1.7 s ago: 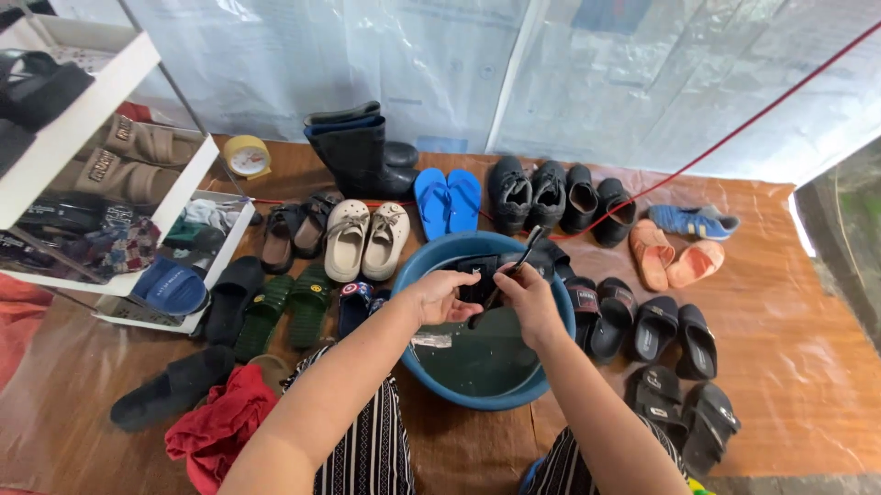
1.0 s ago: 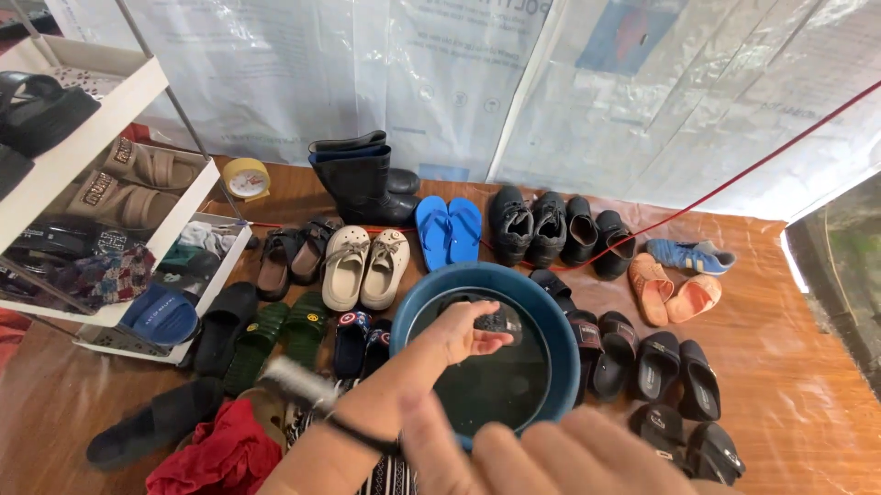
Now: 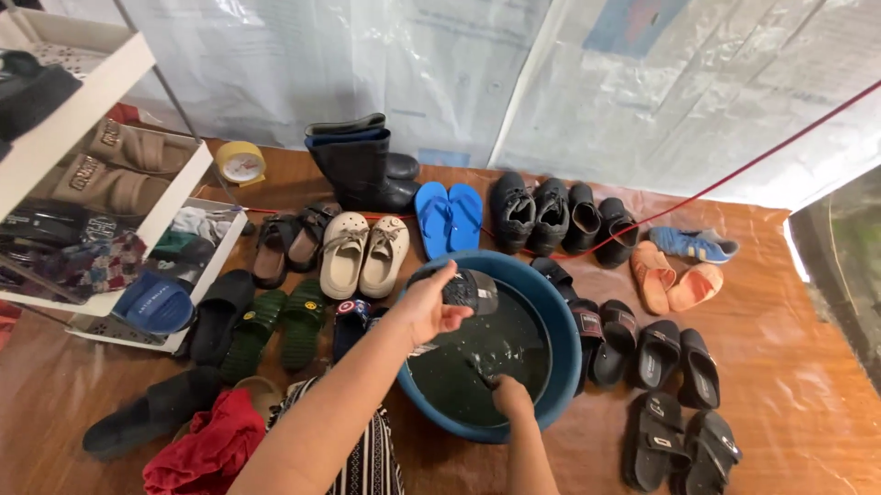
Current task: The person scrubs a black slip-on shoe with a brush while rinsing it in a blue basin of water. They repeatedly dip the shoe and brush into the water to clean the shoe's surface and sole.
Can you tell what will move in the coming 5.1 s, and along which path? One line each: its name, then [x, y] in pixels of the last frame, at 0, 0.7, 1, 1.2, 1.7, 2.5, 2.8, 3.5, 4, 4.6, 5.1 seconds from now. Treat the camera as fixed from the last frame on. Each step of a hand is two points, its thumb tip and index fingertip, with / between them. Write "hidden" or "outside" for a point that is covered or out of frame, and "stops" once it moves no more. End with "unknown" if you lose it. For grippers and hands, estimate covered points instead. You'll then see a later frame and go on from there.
black long-handled brush: [485, 374] [487, 318] [493, 317] [484, 316] [498, 313] [506, 314] [498, 319] [514, 341] [503, 319] [487, 324] [489, 321]
left hand: [456, 262]/[450, 275] [447, 247]/[450, 265] [445, 246]/[443, 261] [452, 254]/[448, 268] [466, 271]/[460, 277] [466, 304]/[468, 290] [461, 300]/[463, 285] [455, 287]/[453, 295] [463, 305]/[461, 285] [464, 293]/[459, 281] [453, 254]/[463, 278]
right hand: [501, 393]/[492, 386] [498, 351]/[492, 332] [503, 351]/[500, 332] [496, 351]/[492, 331] [506, 349]/[505, 329] [516, 352]/[511, 332] [514, 353]/[505, 332] [526, 364]/[519, 350] [513, 353]/[506, 331] [501, 353]/[497, 330] [496, 349]/[495, 325]

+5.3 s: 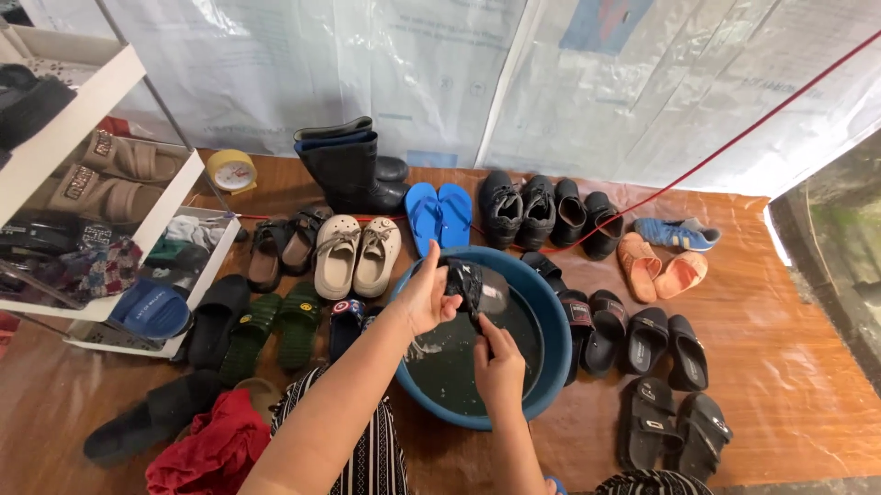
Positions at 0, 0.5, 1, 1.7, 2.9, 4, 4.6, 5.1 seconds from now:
black slide sandal: [465, 283] [454, 268] [452, 277] [465, 292] [454, 280] [449, 276] [441, 268] [451, 279]
black long-handled brush: [474, 311] [471, 311] [489, 302] [497, 275] [459, 313] [506, 318] [479, 353] [477, 310]
left hand: [433, 238]/[469, 262] [452, 255]/[432, 258] [446, 247]/[428, 267] [464, 265]/[447, 283] [421, 239]/[425, 278] [418, 241]/[420, 278] [394, 231]/[411, 272] [403, 235]/[420, 277]
right hand: [483, 339]/[481, 316] [483, 339]/[479, 319] [493, 337]/[495, 318] [483, 300]/[487, 296] [467, 337]/[469, 312] [506, 350]/[513, 328] [491, 365]/[482, 344] [485, 337]/[485, 318]

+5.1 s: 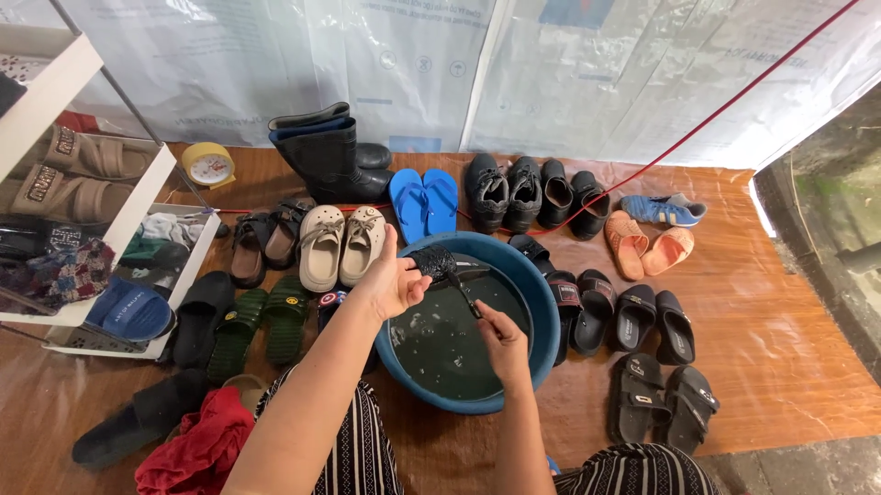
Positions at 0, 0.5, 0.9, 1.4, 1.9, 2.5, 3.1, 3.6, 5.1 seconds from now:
black slide sandal: [439, 265] [447, 271] [447, 263] [441, 269] [440, 266] [443, 268] [444, 268] [439, 265] [419, 250]
black long-handled brush: [467, 296] [459, 303] [481, 296] [486, 290] [492, 298] [490, 297] [476, 301] stops
left hand: [388, 222]/[408, 265] [407, 229]/[420, 268] [425, 233]/[428, 263] [445, 245]/[426, 258] [438, 263]/[423, 260] [441, 263]/[428, 264] [446, 261]/[432, 266] [442, 260]/[429, 263] [413, 253]/[410, 254]
right hand: [476, 322]/[475, 303] [471, 322]/[470, 305] [487, 318]/[484, 295] [498, 320]/[495, 300] [500, 328]/[499, 307] [497, 329]/[498, 306] [484, 328]/[485, 303] [484, 330]/[485, 306] [489, 334]/[484, 308]

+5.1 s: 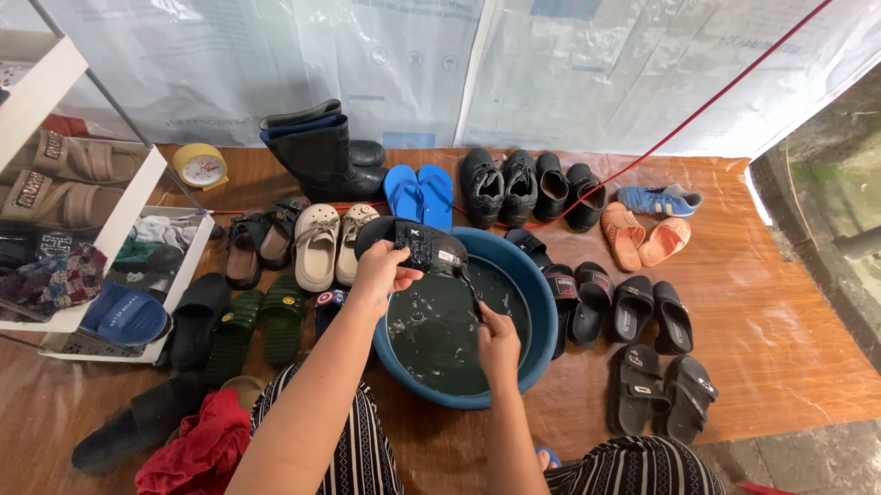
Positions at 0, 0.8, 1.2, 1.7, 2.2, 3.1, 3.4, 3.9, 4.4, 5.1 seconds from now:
black slide sandal: [413, 246] [444, 275] [449, 284] [438, 265] [429, 252] [475, 296] [469, 283] [453, 283] [445, 280] [462, 279]
black long-handled brush: [472, 294] [463, 307] [470, 314] [469, 294] [478, 289] [514, 286] [516, 279] [510, 328] [535, 286] [529, 283]
left hand: [407, 250]/[404, 250] [444, 274]/[438, 271] [454, 284]/[449, 280] [437, 267]/[434, 265] [430, 258]/[426, 260] [463, 301]/[451, 290] [480, 291]/[462, 293] [459, 279]/[449, 281] [462, 273]/[450, 275] [470, 272]/[467, 279]
right hand: [486, 328]/[480, 302] [462, 317]/[456, 295] [471, 317]/[469, 295] [478, 323]/[475, 296] [490, 327]/[491, 302] [489, 312]/[490, 313] [496, 299]/[496, 295] [513, 331]/[513, 335] [552, 289]/[540, 289] [555, 280]/[543, 276]

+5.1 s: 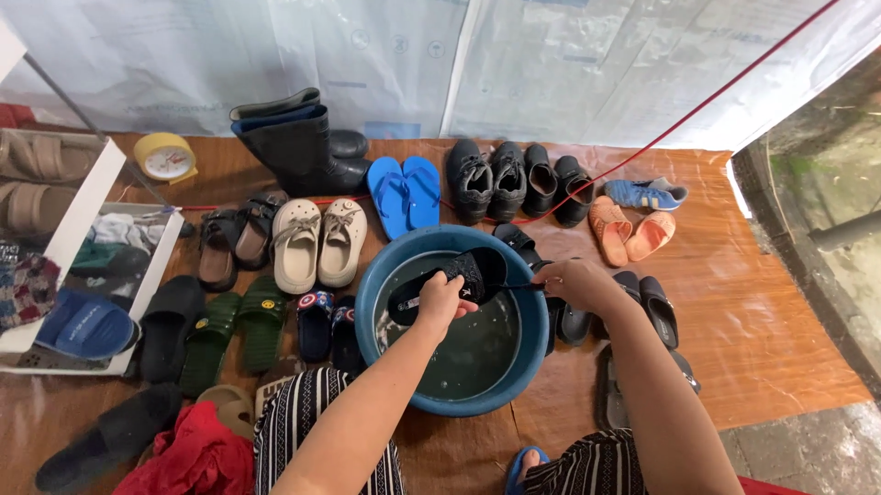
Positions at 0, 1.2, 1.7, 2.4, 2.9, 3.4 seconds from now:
black slide sandal: [452, 283] [452, 283] [451, 285] [458, 291] [464, 291] [466, 294]
black long-handled brush: [520, 286] [531, 274] [525, 287] [526, 262] [525, 264] [519, 273]
right hand: [547, 283]/[535, 279] [543, 273]/[547, 269] [545, 280]/[533, 276] [548, 265]/[543, 263] [547, 266]/[539, 262] [551, 272]/[534, 277]

